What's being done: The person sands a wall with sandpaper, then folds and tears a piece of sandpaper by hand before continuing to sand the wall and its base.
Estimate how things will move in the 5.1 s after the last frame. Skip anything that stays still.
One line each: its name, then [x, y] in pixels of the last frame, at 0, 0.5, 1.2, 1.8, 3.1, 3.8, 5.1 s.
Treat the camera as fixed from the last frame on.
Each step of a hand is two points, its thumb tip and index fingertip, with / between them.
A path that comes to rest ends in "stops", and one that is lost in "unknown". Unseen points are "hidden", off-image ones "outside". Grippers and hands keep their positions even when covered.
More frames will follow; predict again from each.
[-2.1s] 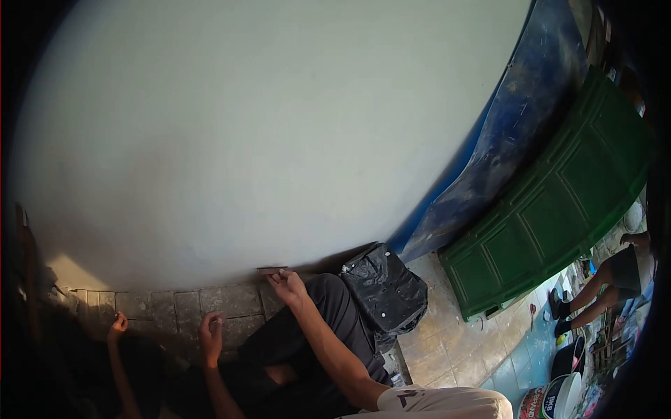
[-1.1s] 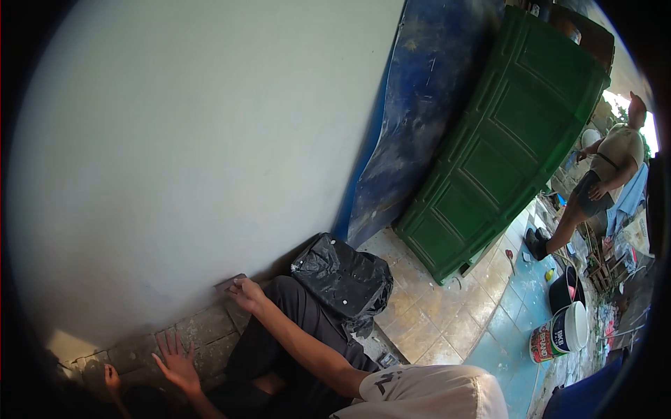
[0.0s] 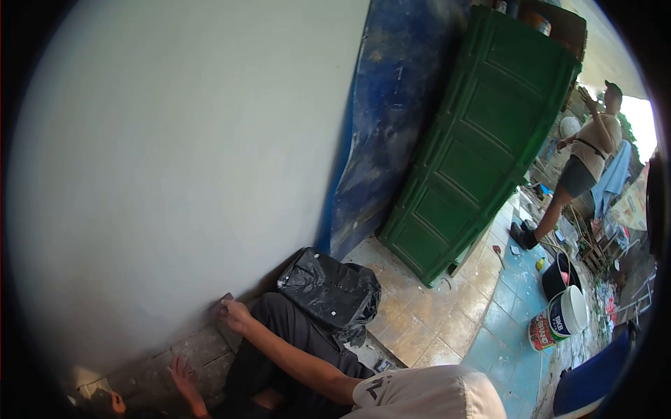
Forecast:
small folded piece of sandpaper: [221, 305] [220, 303] [221, 310] [223, 308] [157, 297] [152, 299] [148, 305]
left hand: [168, 367]/[175, 356] [210, 372]/[208, 370] [181, 362]/[180, 353] [179, 362]/[180, 353] [172, 307]/[161, 294] [170, 300]/[154, 294] [159, 305]/[145, 305]

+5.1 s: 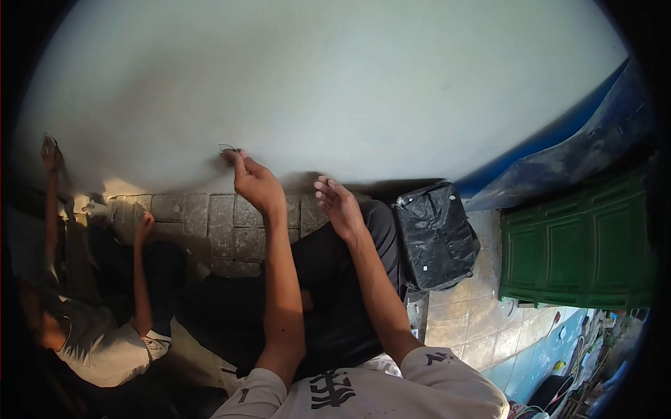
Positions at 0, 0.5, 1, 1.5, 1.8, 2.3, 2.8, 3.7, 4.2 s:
small folded piece of sandpaper: [230, 152] [221, 152] [215, 153] [217, 161] [223, 150] [220, 158] [221, 159] [227, 158] [234, 164]
left hand: [244, 158]/[227, 150] [235, 157]/[220, 151] [229, 158]/[215, 150] [229, 163]/[218, 158] [237, 155]/[224, 149] [232, 160]/[217, 155] [235, 161]/[221, 155] [244, 167]/[231, 159] [249, 170]/[237, 160]

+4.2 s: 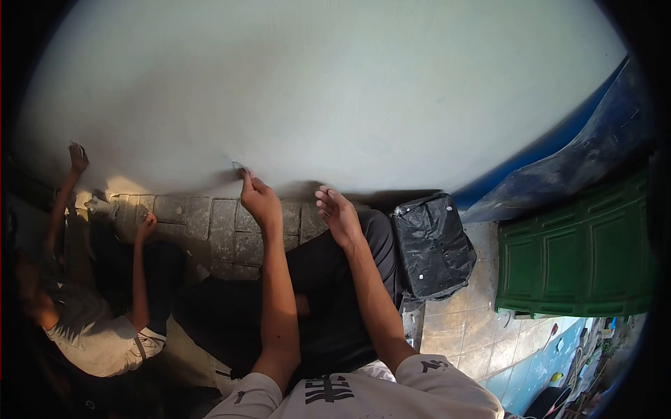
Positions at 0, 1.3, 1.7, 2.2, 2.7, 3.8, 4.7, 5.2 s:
small folded piece of sandpaper: [239, 169] [228, 160] [225, 160] [225, 159] [226, 160] [229, 149] [227, 152] [219, 154]
left hand: [253, 175]/[243, 165] [241, 167]/[236, 161] [241, 165]/[239, 160] [239, 165]/[236, 160] [241, 163]/[236, 160] [246, 157]/[228, 146] [241, 161]/[228, 151] [235, 160]/[225, 153]

